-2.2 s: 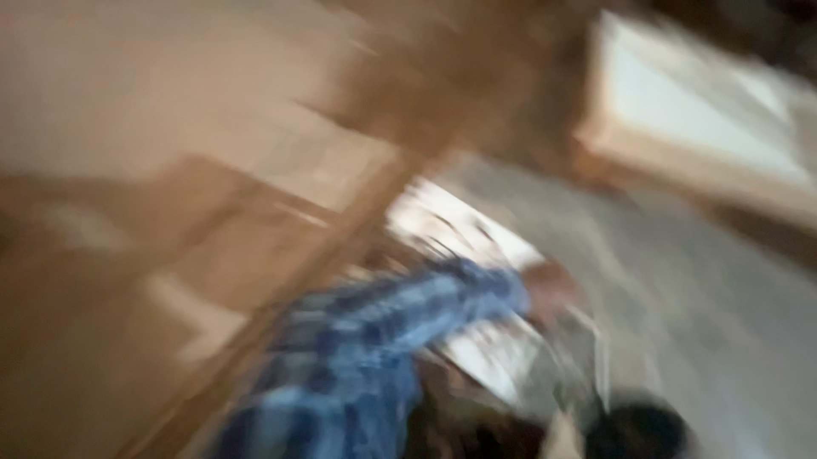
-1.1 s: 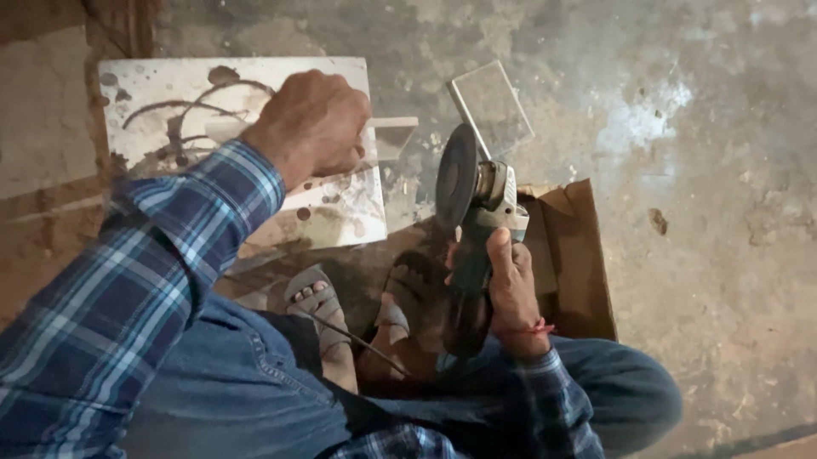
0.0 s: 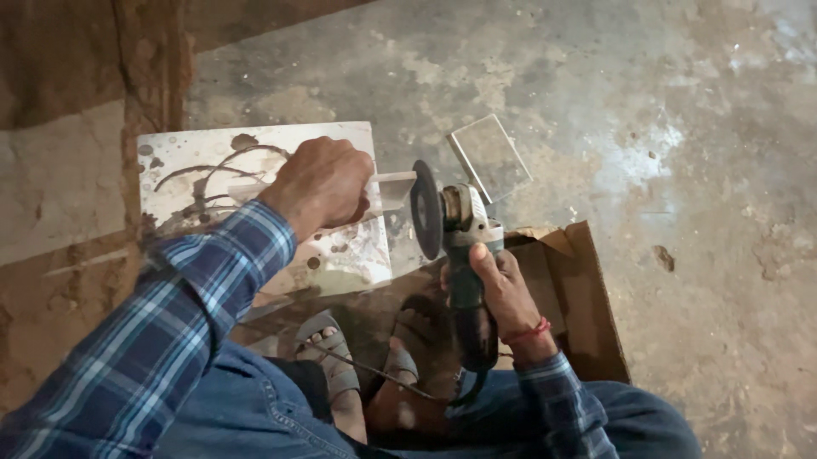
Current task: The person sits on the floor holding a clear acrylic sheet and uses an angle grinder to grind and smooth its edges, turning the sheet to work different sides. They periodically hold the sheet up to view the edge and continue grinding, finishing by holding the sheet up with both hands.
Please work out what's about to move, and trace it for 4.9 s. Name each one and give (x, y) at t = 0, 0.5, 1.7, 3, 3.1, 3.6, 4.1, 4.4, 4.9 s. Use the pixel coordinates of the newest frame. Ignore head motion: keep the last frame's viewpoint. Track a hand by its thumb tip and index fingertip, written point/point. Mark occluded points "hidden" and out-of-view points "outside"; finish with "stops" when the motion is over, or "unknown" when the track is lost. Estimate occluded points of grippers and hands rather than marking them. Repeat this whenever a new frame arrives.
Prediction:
corded angle grinder: (467, 265) (467, 266) (449, 276) (463, 263) (465, 262) (459, 265) (452, 271) stops
left hand: (352, 191)/(348, 188) (351, 196)/(346, 190) (360, 208)/(351, 194) (354, 196)/(348, 187) (351, 200)/(343, 191) (371, 212)/(348, 193) (360, 213)/(352, 198) (364, 212)/(347, 196) (358, 208)/(348, 193)
right hand: (478, 244)/(448, 261) (476, 248)/(449, 258) (452, 254)/(438, 267) (469, 246)/(446, 253) (472, 248)/(447, 253) (463, 249)/(445, 257) (452, 252)/(439, 261) stops

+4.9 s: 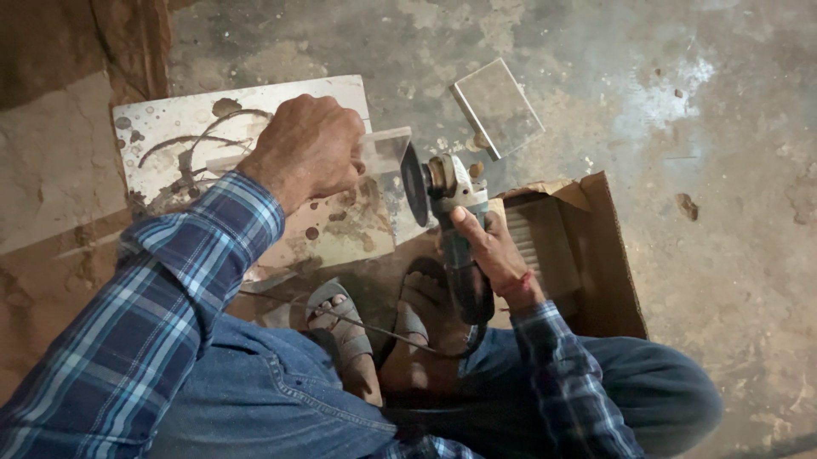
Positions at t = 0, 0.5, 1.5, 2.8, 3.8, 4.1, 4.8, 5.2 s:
clear acrylic sheet: (318, 161) (319, 161) (319, 161) (317, 161) (314, 164) (318, 162) (326, 177) (328, 168)
corded angle grinder: (458, 232) (471, 221) (458, 229) (485, 221) (457, 236) (453, 236) (433, 227) (424, 224)
left hand: (354, 169)/(342, 153) (341, 157)/(337, 150) (358, 172)/(349, 156) (356, 163)/(342, 149) (358, 170)/(336, 154) (366, 165)/(340, 153) (352, 170)/(345, 174) (352, 165)/(344, 161)
right hand: (455, 210)/(443, 226) (475, 203)/(451, 206) (459, 210)/(447, 216) (465, 210)/(454, 221) (439, 219)/(443, 238) (434, 225)/(432, 239) (433, 212)/(415, 236) (432, 207)/(413, 229)

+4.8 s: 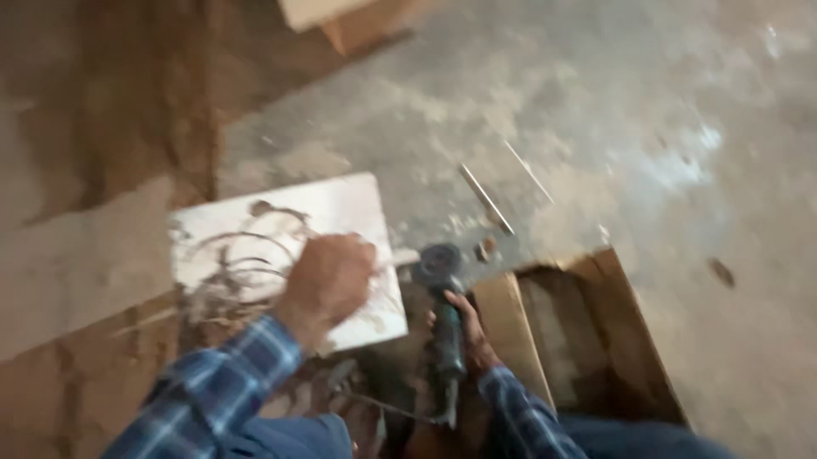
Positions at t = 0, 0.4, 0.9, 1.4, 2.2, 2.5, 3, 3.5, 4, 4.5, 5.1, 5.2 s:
clear acrylic sheet: (342, 273) (344, 264) (343, 258) (343, 260) (341, 269) (346, 247) (360, 237) (346, 247) (359, 215) (413, 245) (360, 263) (353, 266)
corded angle grinder: (446, 312) (439, 306) (439, 307) (449, 309) (464, 323) (463, 352) stops
left hand: (365, 265)/(360, 268) (365, 261)/(359, 257) (363, 260)/(357, 254) (364, 257)/(358, 253) (380, 268)/(361, 257) (366, 268)/(360, 256) (358, 266)/(361, 254) (331, 260)/(352, 248) (321, 227)/(292, 159) (407, 301)/(423, 281) (372, 266)/(354, 259) (369, 264)/(357, 255)
right hand: (449, 292)/(433, 316) (449, 285)/(432, 307) (433, 296)/(418, 313) (429, 323)/(432, 336) (434, 339)/(464, 326) (433, 313)/(450, 280) (385, 270)/(390, 250) (384, 257)/(391, 250) (401, 258)/(399, 236) (455, 229)/(451, 227) (432, 250)/(428, 236) (412, 276)/(414, 241)

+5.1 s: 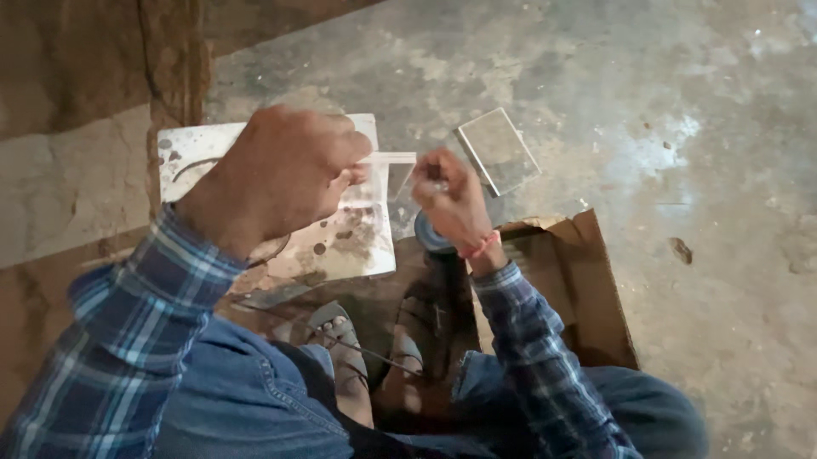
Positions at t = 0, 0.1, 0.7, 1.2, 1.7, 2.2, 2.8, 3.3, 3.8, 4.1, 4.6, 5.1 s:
clear acrylic sheet: (350, 184) (344, 183) (341, 169) (334, 159) stops
corded angle grinder: (448, 270) (448, 270) (448, 270) (448, 270) (448, 270) (438, 265) (423, 245) (474, 237) (441, 344) (450, 321) (455, 249) (452, 246)
left hand: (364, 176)/(346, 170) (361, 174)/(350, 165) (345, 159)/(343, 145) (353, 164)/(334, 144) (358, 170)/(338, 154) (358, 170)/(329, 155) (356, 169)/(334, 153) (358, 174)/(335, 159) (360, 176)/(339, 159) (357, 173)/(342, 155) (342, 164)/(339, 152) (351, 164)/(339, 149)
right hand: (419, 185)/(415, 172) (398, 205)/(404, 169) (373, 186)/(373, 177) (374, 188)/(363, 180) (419, 220)/(435, 199) (420, 288)/(436, 286) (409, 270)/(409, 269) (457, 253)/(452, 240) (457, 346)/(426, 331) (476, 306)/(435, 322) (475, 224)/(438, 248) (471, 217)/(435, 233)

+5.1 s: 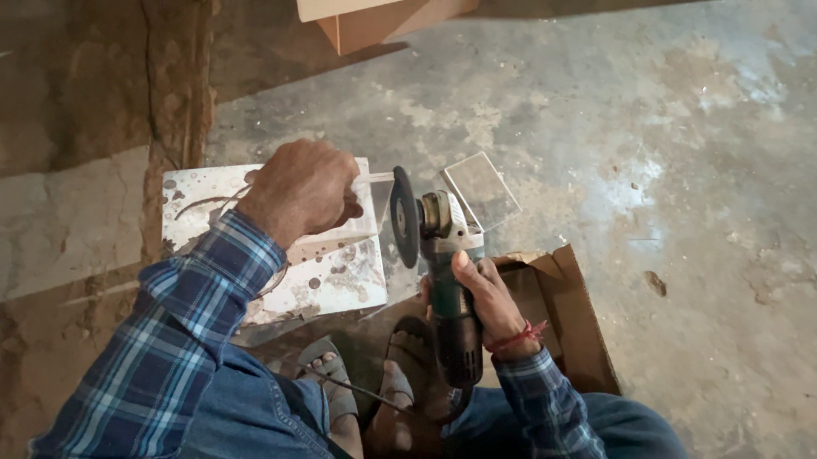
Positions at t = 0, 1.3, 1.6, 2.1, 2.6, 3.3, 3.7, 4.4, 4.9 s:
corded angle grinder: (452, 278) (433, 272) (430, 274) (423, 277) (422, 281) (418, 282) (419, 279) (429, 270) (436, 263)
right hand: (463, 254)/(429, 269) (449, 259)/(430, 263) (444, 261)/(429, 270) (435, 263)/(423, 275) (428, 266)/(419, 278) (424, 268)/(415, 280) (425, 266)/(417, 278) (437, 259)/(424, 273) (453, 257)/(437, 257)

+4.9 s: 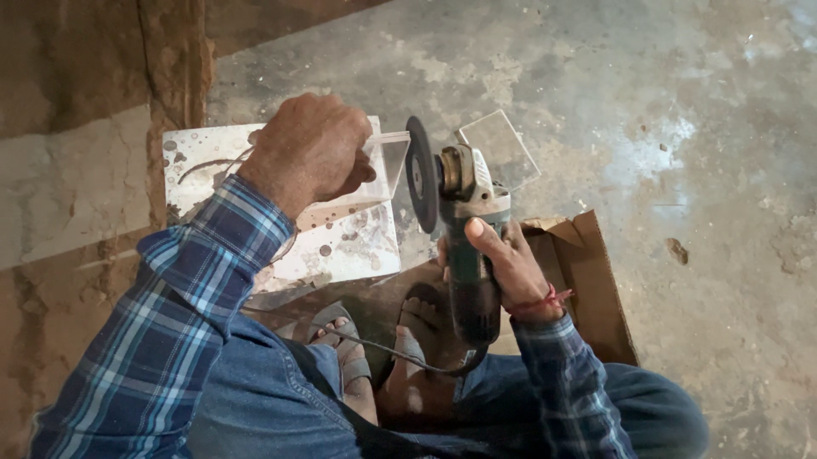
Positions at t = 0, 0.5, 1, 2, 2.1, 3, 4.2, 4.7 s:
clear acrylic sheet: (343, 170) (343, 169) (341, 170) (341, 170) (341, 170) (339, 171) (337, 206) (343, 211)
corded angle grinder: (470, 237) (466, 237) (458, 247) (444, 257) (444, 255) (461, 246) (430, 260) (425, 248)
left hand: (369, 170)/(352, 155) (365, 167)/(350, 152) (363, 173)/(351, 155) (366, 175)/(346, 162) (364, 177)/(346, 161) (367, 174)/(343, 159) (358, 200)/(332, 211) (356, 210)/(354, 206)
right hand: (472, 223)/(453, 222) (469, 224)/(452, 222) (454, 231)/(442, 237) (435, 237)/(428, 250) (437, 240)/(432, 249) (448, 243)/(439, 246) (426, 247)/(415, 257) (435, 232)/(412, 242)

